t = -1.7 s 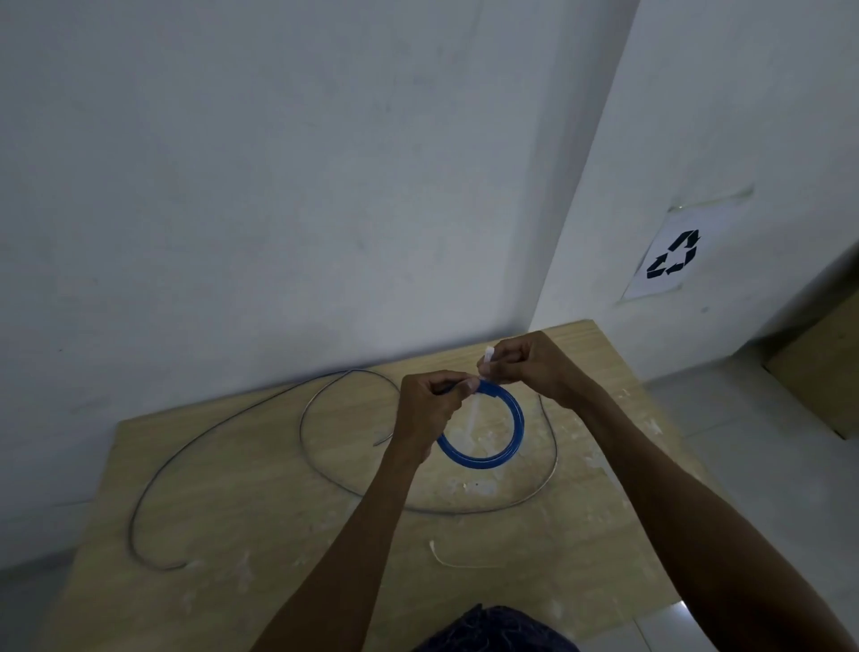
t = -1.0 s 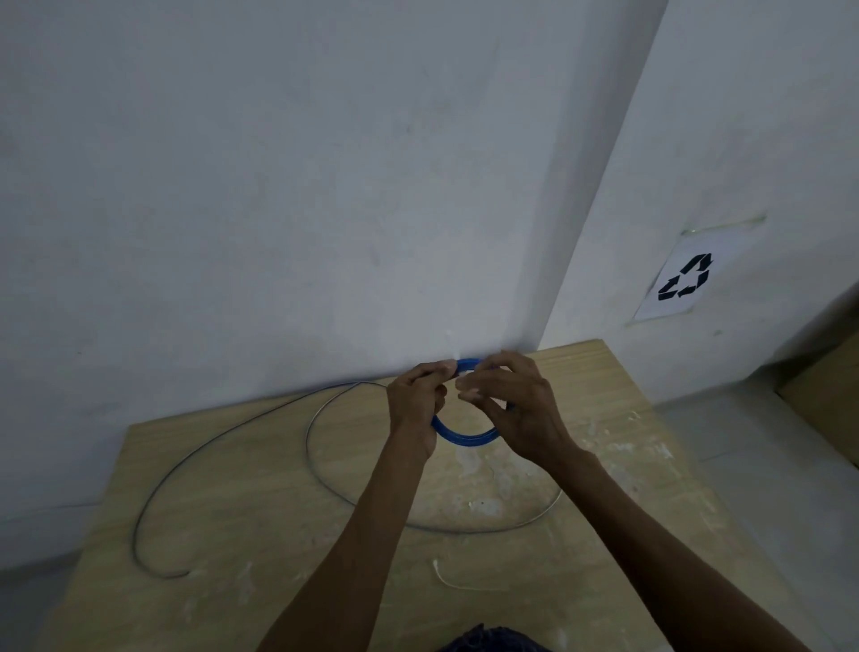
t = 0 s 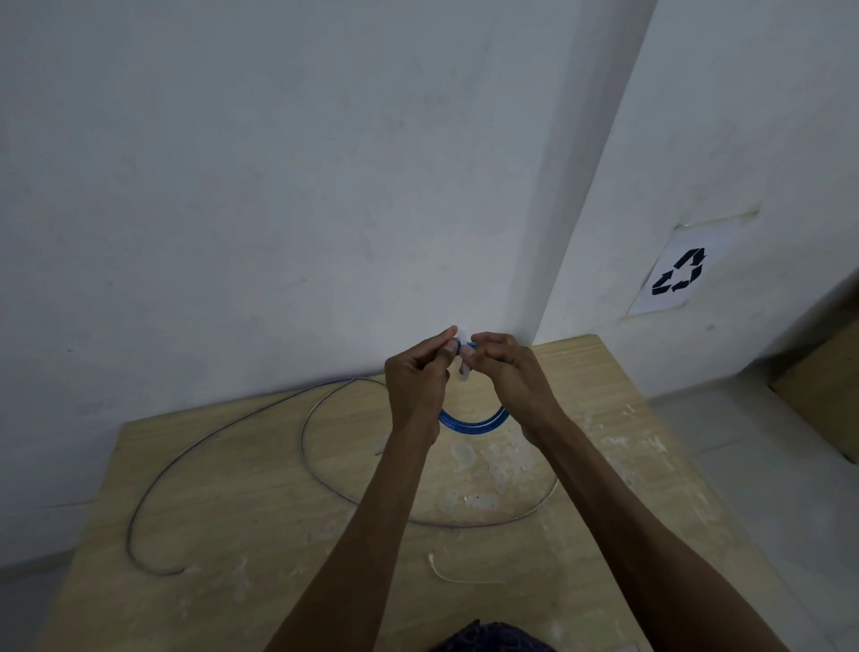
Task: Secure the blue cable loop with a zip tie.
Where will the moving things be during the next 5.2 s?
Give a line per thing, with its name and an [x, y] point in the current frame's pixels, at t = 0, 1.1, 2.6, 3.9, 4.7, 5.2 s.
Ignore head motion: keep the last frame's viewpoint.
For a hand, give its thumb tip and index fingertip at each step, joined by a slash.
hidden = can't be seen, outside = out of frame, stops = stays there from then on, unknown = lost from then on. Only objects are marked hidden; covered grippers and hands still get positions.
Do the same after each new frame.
blue cable: [474, 391] [475, 395] [476, 406] [459, 401] [483, 409] [451, 365]
white zip tie: [463, 351] [467, 349] [460, 359] [461, 363] [479, 351] [444, 327]
left hand: [449, 346]/[449, 330] [454, 346]/[455, 327] [450, 359]/[458, 351] [450, 358]/[449, 353] [476, 359]/[484, 350] [418, 355]/[426, 335]
right hand: [466, 347]/[456, 369] [470, 343]/[462, 368] [482, 365]/[472, 359] [471, 363]/[467, 354] [465, 326]/[464, 335] [484, 363]/[478, 352]

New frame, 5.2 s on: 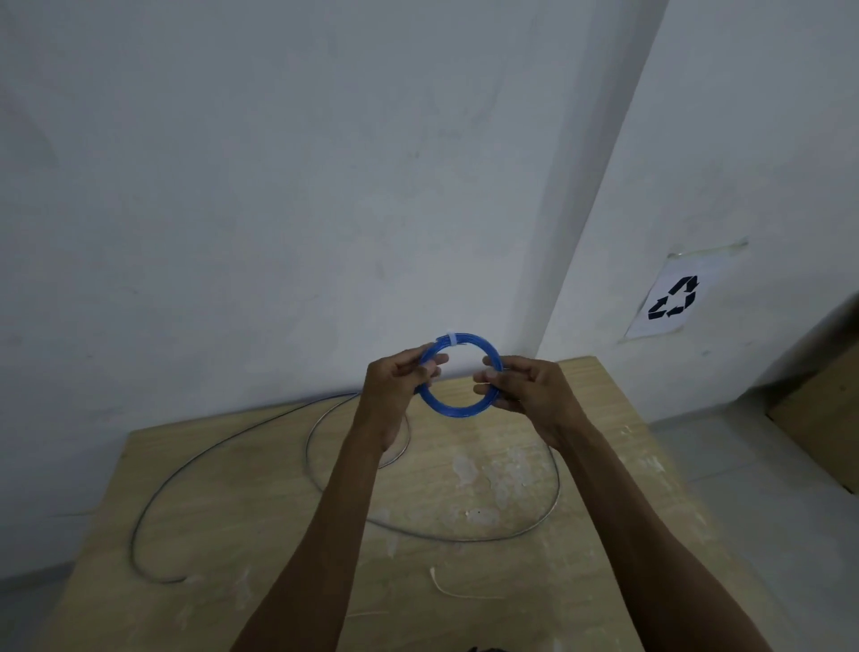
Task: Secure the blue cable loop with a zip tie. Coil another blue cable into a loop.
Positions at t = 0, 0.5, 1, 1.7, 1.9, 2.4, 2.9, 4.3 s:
blue cable: [459, 375] [511, 371] [581, 357] [592, 372] [596, 370] [594, 382] [594, 375] [584, 385]
white zip tie: [452, 339] [502, 338] [577, 320] [588, 338] [590, 339] [579, 353] [571, 356] [561, 377]
blue cable: [372, 522] [372, 522] [372, 522] [372, 522] [372, 522] [372, 522] [372, 522] [483, 424]
left hand: [428, 365]/[435, 346] [478, 388]/[476, 376] [545, 388]/[542, 378] [566, 396]/[552, 381] [571, 398]/[558, 386] [579, 405]/[557, 396] [583, 408]/[556, 384] [509, 492]/[511, 494]
right hand: [490, 374]/[484, 363] [537, 375]/[531, 377] [585, 362]/[580, 371] [589, 378]/[590, 375] [589, 390]/[600, 376] [588, 403]/[588, 385] [590, 403]/[601, 388] [550, 462]/[555, 443]

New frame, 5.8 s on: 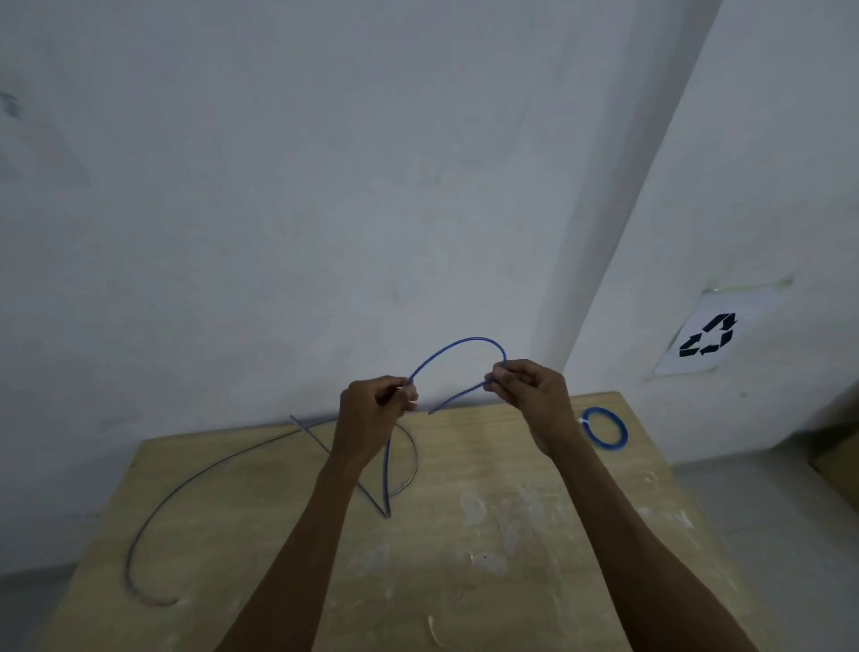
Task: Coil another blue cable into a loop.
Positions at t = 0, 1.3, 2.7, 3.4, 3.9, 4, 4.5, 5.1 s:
blue cable: [396, 417] [455, 396] [463, 404] [465, 402] [467, 379] [457, 353] [472, 319] [472, 338]
left hand: [405, 390]/[415, 389] [445, 368]/[457, 361] [460, 372]/[463, 359] [465, 366]/[470, 356] [458, 351]/[460, 336] [445, 329]/[442, 315] [454, 292]/[448, 274] [442, 333]/[445, 316]
right hand: [498, 374]/[494, 372] [498, 363]/[494, 359] [494, 363]/[486, 353] [487, 369]/[490, 364] [494, 357]/[499, 343] [507, 360]/[512, 355] [470, 375]/[467, 376] [512, 350]/[508, 321]

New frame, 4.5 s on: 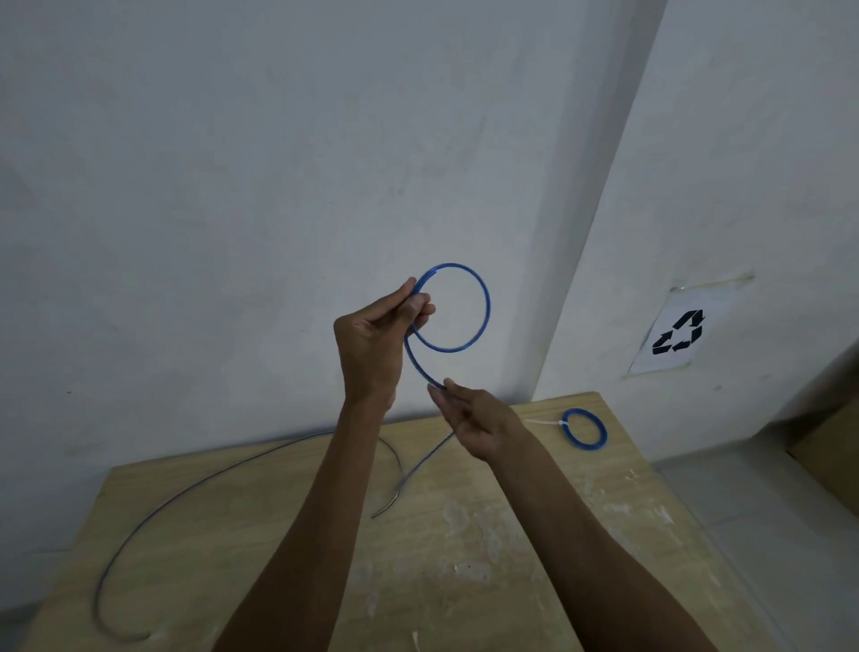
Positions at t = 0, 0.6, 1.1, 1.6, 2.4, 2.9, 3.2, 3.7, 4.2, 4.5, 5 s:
blue cable: [436, 329] [437, 349] [446, 361] [456, 385] [464, 400] [467, 410] [465, 420] [438, 355] [447, 336] [451, 352] [456, 354]
left hand: [416, 304]/[410, 286] [408, 345]/[410, 327] [413, 349]/[419, 333] [430, 358]/[435, 346] [453, 369]/[444, 357] [453, 380]/[456, 368] [455, 385]/[458, 372] [413, 336]/[410, 324] [410, 327]/[402, 316] [416, 344]/[409, 333] [420, 348]/[418, 335]
right hand: [440, 385]/[437, 386] [478, 358]/[474, 330] [484, 357]/[480, 335] [481, 350]/[475, 344] [480, 366]/[477, 357] [479, 372]/[478, 359] [477, 387]/[478, 376] [498, 354]/[518, 339] [469, 405]/[462, 404] [507, 375]/[532, 361] [506, 353]/[509, 327]

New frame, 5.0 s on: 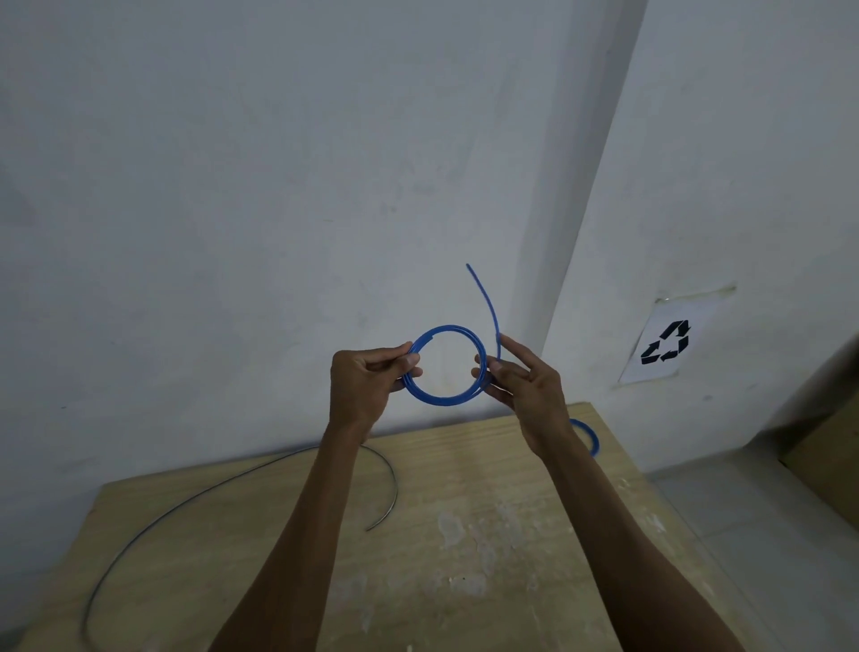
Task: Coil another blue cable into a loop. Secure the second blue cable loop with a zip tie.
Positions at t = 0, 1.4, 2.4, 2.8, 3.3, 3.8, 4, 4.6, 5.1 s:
blue cable: [447, 364] [454, 394] [456, 402] [455, 401] [440, 422] [376, 522] [365, 561] [354, 628] [360, 617]
white zip tie: hidden hidden outside outside outside outside outside outside [415, 576]
left hand: [411, 358]/[409, 346] [432, 358]/[436, 347] [443, 361]/[445, 353] [439, 359]/[445, 354] [418, 376]/[425, 380] [352, 481]/[357, 484] [344, 519]/[347, 521] [336, 589]/[340, 588] [341, 573]/[343, 574]
right hand: [495, 362]/[498, 338] [480, 352]/[471, 354] [476, 369]/[474, 362] [475, 368]/[471, 360] [457, 386]/[451, 375] [387, 488]/[383, 472] [375, 523]/[374, 510] outside [417, 582]/[420, 567]

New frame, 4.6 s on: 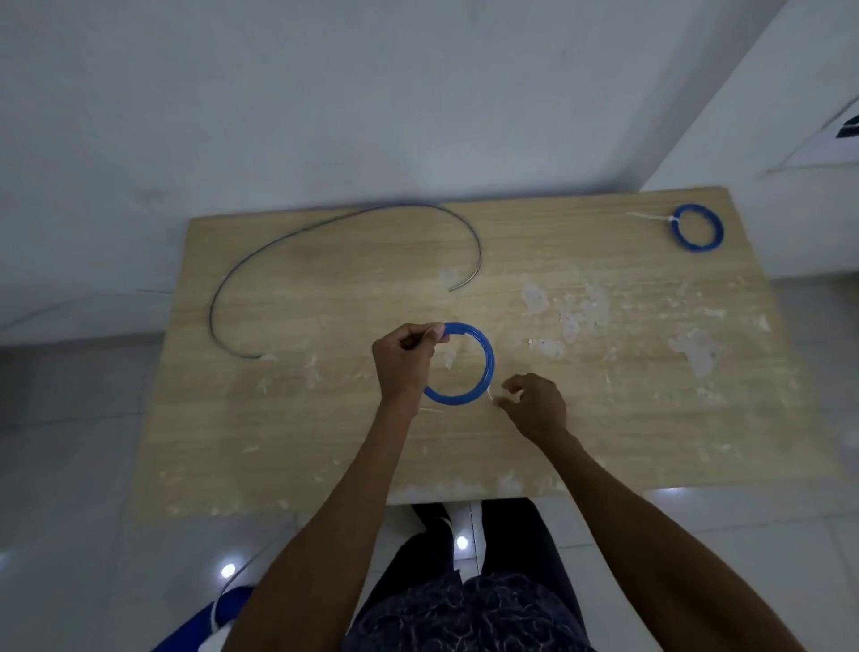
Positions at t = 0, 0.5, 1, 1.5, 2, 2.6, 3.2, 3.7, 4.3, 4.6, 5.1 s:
blue cable: [454, 363] [465, 354] [553, 318] [596, 285] [571, 220] [589, 218] [603, 229] [605, 223] [597, 224] [590, 228] [577, 240]
white zip tie: [499, 401] [513, 331] [591, 214] [620, 193] [575, 146] [591, 142] [623, 140] [635, 125] [641, 125] [632, 135] [606, 168]
left hand: [437, 330]/[439, 330] [447, 316]/[448, 317] [538, 263]/[542, 266] [593, 221]/[595, 228] [558, 155]/[563, 156] [567, 161]/[572, 158] [592, 166]/[596, 110] [596, 147]/[599, 93] [592, 149]/[606, 98] [590, 152]/[610, 112] [569, 174]/[583, 145]
right hand: [497, 402]/[504, 395] [512, 336]/[516, 325] [591, 224]/[590, 223] [618, 191]/[611, 192] [580, 227]/[566, 201] [607, 171]/[601, 158] [615, 145]/[618, 131] [635, 120]/[643, 95] [644, 128]/[639, 119] [635, 137]/[623, 137] [611, 139]/[606, 132]

